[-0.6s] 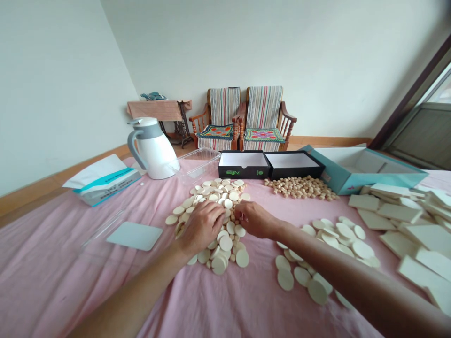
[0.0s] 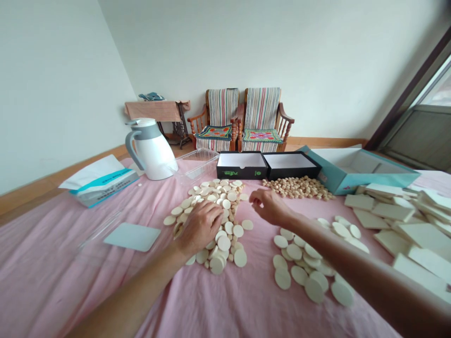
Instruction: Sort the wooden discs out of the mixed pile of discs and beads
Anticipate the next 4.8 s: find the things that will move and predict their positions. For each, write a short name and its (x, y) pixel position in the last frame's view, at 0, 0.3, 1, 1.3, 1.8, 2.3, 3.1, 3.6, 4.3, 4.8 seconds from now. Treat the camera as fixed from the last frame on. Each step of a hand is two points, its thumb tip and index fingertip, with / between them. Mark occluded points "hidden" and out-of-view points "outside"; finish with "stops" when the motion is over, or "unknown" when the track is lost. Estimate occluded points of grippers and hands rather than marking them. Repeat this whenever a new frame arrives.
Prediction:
round wooden disc: (247, 224) (247, 224) (247, 224) (249, 225) (301, 237) hidden hidden hidden hidden hidden
right hand: (259, 204)/(253, 203) (237, 219)/(235, 220) (268, 194)/(263, 191) (252, 230)/(244, 226) (302, 244)/(287, 238) (245, 240)/(237, 233) (245, 229)/(235, 228) (279, 197)/(272, 196) (259, 201)/(253, 202) (246, 207)/(240, 206)

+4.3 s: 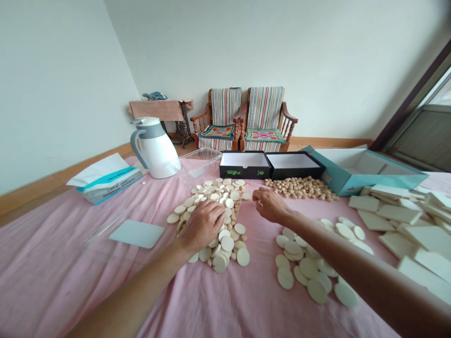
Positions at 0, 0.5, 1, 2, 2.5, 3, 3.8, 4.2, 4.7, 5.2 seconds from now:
square wooden tile: hidden hidden hidden (280, 204) (378, 222) hidden hidden hidden hidden hidden
right hand: (261, 201)/(256, 202) (248, 206)/(243, 205) (247, 211)/(246, 208) (290, 204)/(289, 205) (394, 220)/(390, 218) unknown

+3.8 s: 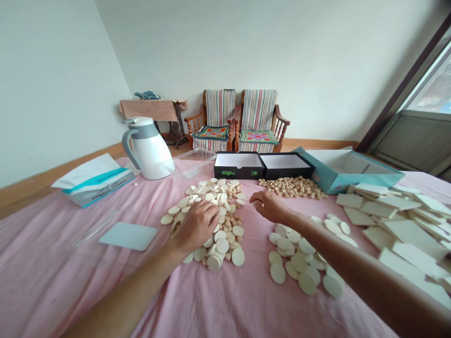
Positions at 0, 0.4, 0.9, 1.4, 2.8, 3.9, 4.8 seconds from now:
right hand: (260, 205)/(251, 206) (284, 213)/(279, 218) (251, 203)/(242, 203) (280, 211)/(273, 215) (250, 203)/(244, 203) (275, 192)/(268, 190) (271, 200)/(265, 199)

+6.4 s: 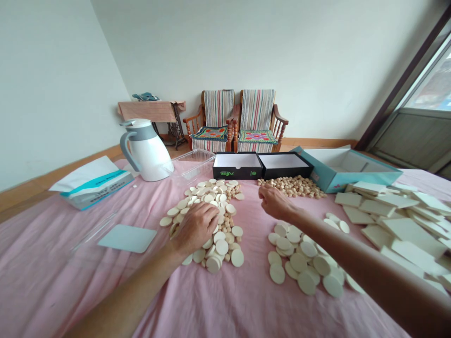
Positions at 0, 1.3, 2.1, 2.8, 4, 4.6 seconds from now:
right hand: (267, 201)/(261, 201) (245, 239)/(234, 232) (247, 240)/(239, 241) (252, 213)/(245, 212) (238, 220)/(231, 218) (275, 204)/(269, 204)

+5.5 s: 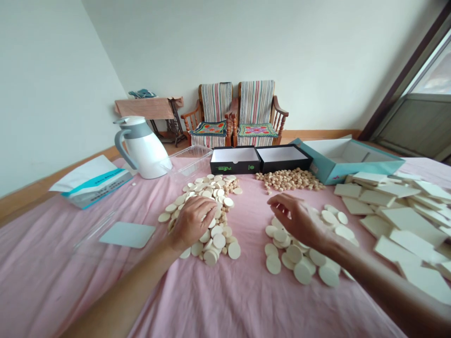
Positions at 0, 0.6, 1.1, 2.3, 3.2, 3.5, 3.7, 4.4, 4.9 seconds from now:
round wooden disc: (234, 251) (238, 250) (247, 233) hidden hidden hidden hidden hidden hidden
round wooden disc: hidden hidden hidden (241, 221) (258, 220) stops
left hand: (215, 209)/(220, 209) (238, 265)/(244, 253) (253, 237)/(256, 239) (252, 228)/(251, 222) (226, 237)/(235, 234) (224, 237)/(231, 235) (234, 230)/(242, 228) (257, 225)/(258, 218) (242, 254)/(251, 259)
right hand: (277, 207)/(270, 207) (276, 246)/(270, 252) (300, 215)/(292, 213) (301, 213)/(293, 211) (297, 217)/(288, 216) stops

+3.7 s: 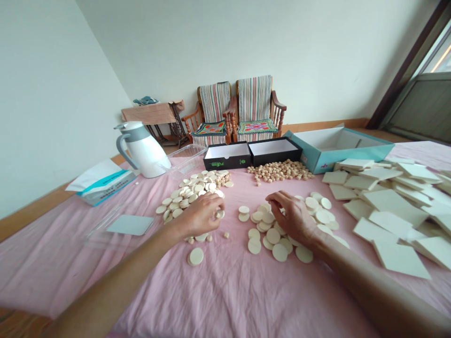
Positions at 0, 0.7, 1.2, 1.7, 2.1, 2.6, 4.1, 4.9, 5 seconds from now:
small wooden bead: (226, 235) (226, 235) (226, 234) (257, 176) hidden hidden hidden hidden hidden
left hand: (217, 217)/(224, 215) (236, 211)/(238, 205) (222, 236)/(229, 240) (253, 178)/(258, 178) (242, 168)/(246, 167) (200, 189)/(203, 188) (189, 197)/(194, 195) stops
right hand: (274, 203)/(267, 203) (273, 204)/(266, 204) (274, 203)/(267, 203) (278, 199)/(269, 199) (275, 200)/(267, 201) (238, 236)/(231, 232) (229, 203)/(222, 209) (221, 215)/(218, 213) (225, 211)/(219, 209)

